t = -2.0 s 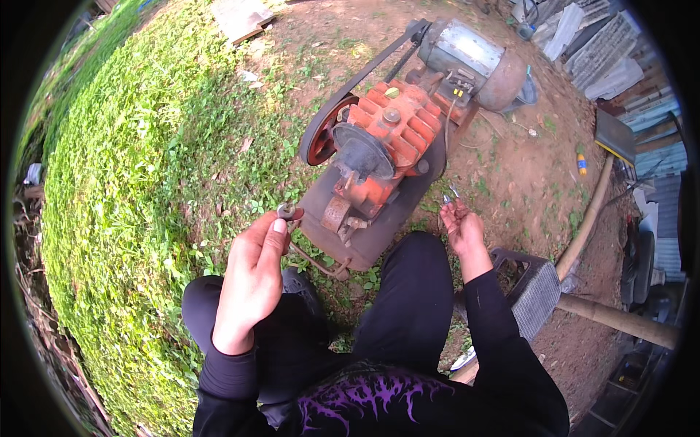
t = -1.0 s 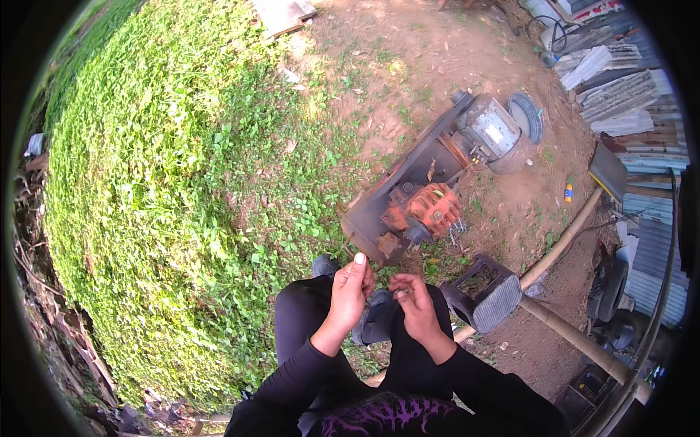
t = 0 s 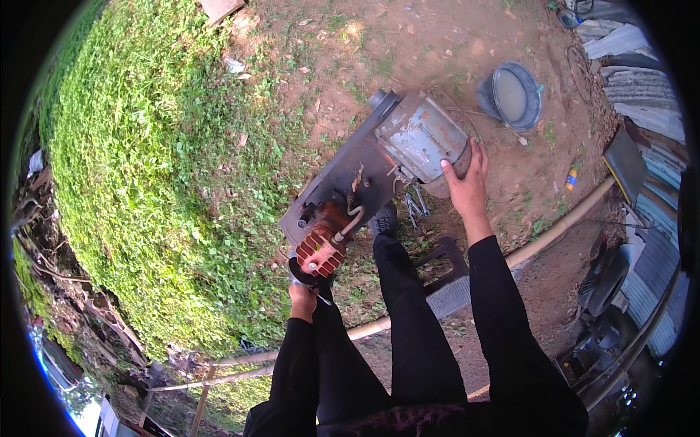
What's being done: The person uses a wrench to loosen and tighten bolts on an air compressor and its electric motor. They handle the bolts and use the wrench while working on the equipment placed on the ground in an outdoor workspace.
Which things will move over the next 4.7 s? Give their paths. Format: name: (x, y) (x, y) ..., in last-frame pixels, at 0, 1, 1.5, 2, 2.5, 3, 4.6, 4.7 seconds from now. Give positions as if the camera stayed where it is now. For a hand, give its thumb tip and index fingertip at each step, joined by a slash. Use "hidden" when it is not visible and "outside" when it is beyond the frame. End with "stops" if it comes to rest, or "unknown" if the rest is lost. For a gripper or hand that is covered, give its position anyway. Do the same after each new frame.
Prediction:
small silver combination wrench: (313, 292) (388, 314) (418, 229) (386, 220) (375, 212) (365, 217) (408, 244) (408, 244)
left hand: (305, 268)/(304, 267) (361, 298)/(377, 310) (387, 249)/(380, 243) (385, 221)/(384, 223) (381, 235)/(373, 242) (378, 235)/(372, 241) (374, 249)/(369, 244) (376, 249)/(371, 244)
right hand: (447, 164)/(476, 140) (394, 323)/(396, 303) (434, 230)/(435, 228) (387, 193)/(381, 191) (379, 158)/(375, 150) (372, 149)/(369, 145) (411, 196)/(413, 194) (408, 202)/(408, 201)

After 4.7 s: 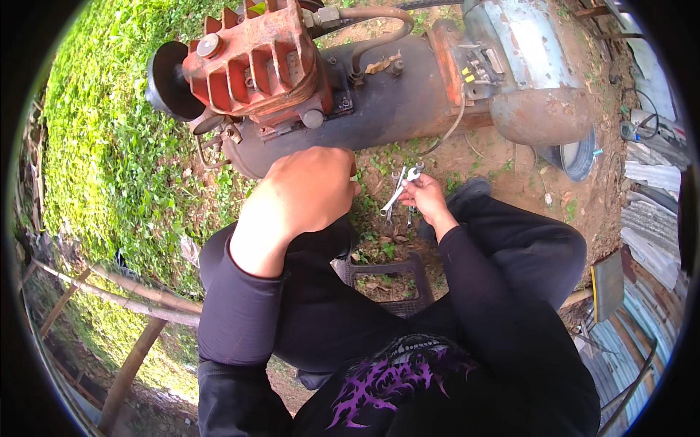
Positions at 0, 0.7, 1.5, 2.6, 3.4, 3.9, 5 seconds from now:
larger silver combination wrench: (400, 190) (452, 174) (429, 68) (457, 68) (446, 68) (458, 69) (463, 70)
left hand: (347, 185)/(340, 176) (398, 194)/(405, 186) (363, 179)/(338, 181) (370, 190)/(340, 189) (373, 190)/(348, 188) stops
right hand: (404, 179)/(404, 179) (463, 114)/(427, 86) (433, 64)/(428, 58) (454, 83)/(457, 79) (438, 88)/(428, 87) (444, 89)/(434, 88) (454, 94)/(440, 99)

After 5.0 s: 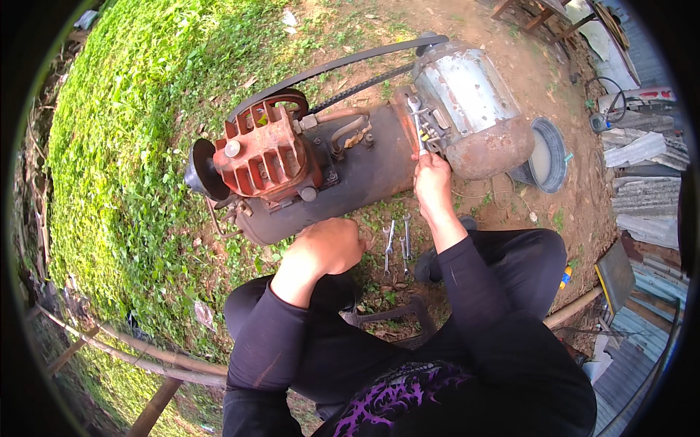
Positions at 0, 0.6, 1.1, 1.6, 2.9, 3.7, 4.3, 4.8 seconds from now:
larger silver combination wrench: (419, 132) (400, 134) (421, 136) (403, 128) (392, 123) (395, 125) (423, 142) (395, 130)
left hand: (365, 243)/(345, 246) (370, 261)/(350, 255) (291, 235)/(287, 213) (206, 140)/(222, 121) (212, 139)/(230, 120) stops
right hand: (420, 150)/(410, 157) (391, 148)/(380, 157) (427, 152)/(418, 163) (397, 141)/(388, 158) (385, 129)/(365, 140) (387, 136)/(371, 155) (429, 157)/(421, 177) (387, 143)/(368, 155)

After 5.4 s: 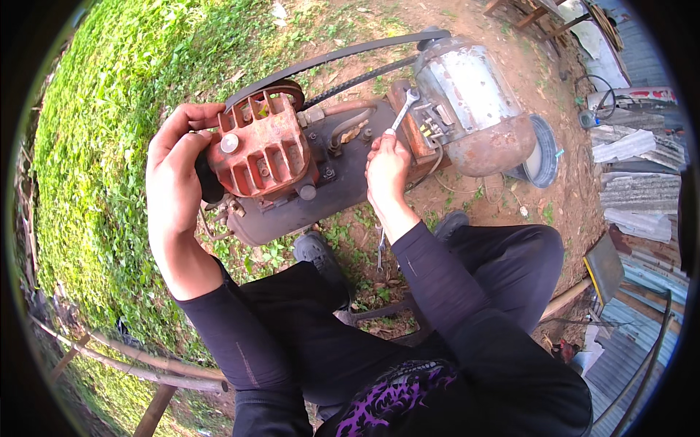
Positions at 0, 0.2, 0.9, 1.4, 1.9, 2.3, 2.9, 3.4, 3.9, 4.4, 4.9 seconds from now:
larger silver combination wrench: (399, 118) (397, 122) (421, 134) (408, 130) (403, 124) (392, 121) (403, 120) (403, 120) (407, 127) (422, 132) (387, 108)
right hand: (390, 130)/(373, 148) (388, 132)/(376, 152) (422, 149)/(413, 168) (407, 147)/(395, 165) (396, 140)/(384, 158) (383, 128)/(369, 146) (393, 130)/(386, 153) (391, 133)/(390, 161) (401, 139)/(405, 162) (427, 147)/(411, 153) (377, 114)/(371, 115)

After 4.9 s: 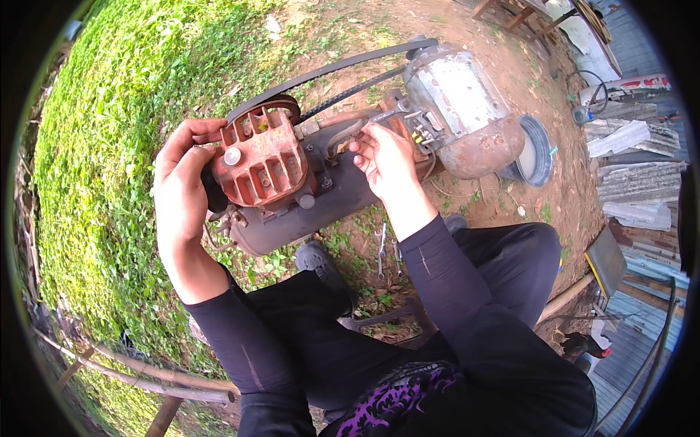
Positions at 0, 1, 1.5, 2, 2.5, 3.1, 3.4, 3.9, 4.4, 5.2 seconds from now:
larger silver combination wrench: (380, 118) (377, 112) (414, 137) (400, 127) (417, 215) (415, 225) (417, 220) stops
left hand: (206, 146)/(223, 126) (207, 146)/(224, 126) (207, 146)/(224, 127) (206, 146)/(224, 126) (392, 126)/(391, 119) (401, 107)/(399, 102) (400, 107)/(399, 102) (401, 106)/(399, 101) (408, 111)/(398, 103) (404, 108)/(397, 102)
right hand: (371, 124)/(364, 125) (362, 113)/(356, 117) (419, 145)/(409, 149) (405, 137)/(393, 144) (429, 219)/(439, 227) (429, 231)/(439, 235) (431, 228)/(440, 233) stops

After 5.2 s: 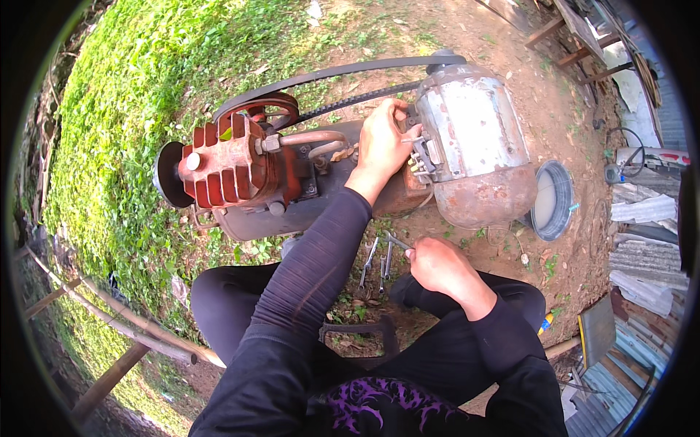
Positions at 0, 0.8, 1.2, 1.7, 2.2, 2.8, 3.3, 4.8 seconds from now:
larger silver combination wrench: (401, 244) (404, 245) (410, 245) (419, 247) (432, 244) (435, 253) (429, 249) (513, 184)
left hand: (416, 125)/(410, 117) (399, 115)/(394, 116) (412, 124)/(409, 117) (384, 190)/(382, 200) (395, 233)/(396, 236) (407, 132)/(412, 115) (417, 121)/(414, 118) (487, 198)/(521, 162)
right hand: (415, 258)/(422, 264) (418, 255)/(426, 262) (423, 258)/(429, 263) (429, 255)/(438, 260) (441, 252)/(452, 257) (445, 259)/(455, 264) (440, 255)/(451, 260) (521, 202)/(514, 196)

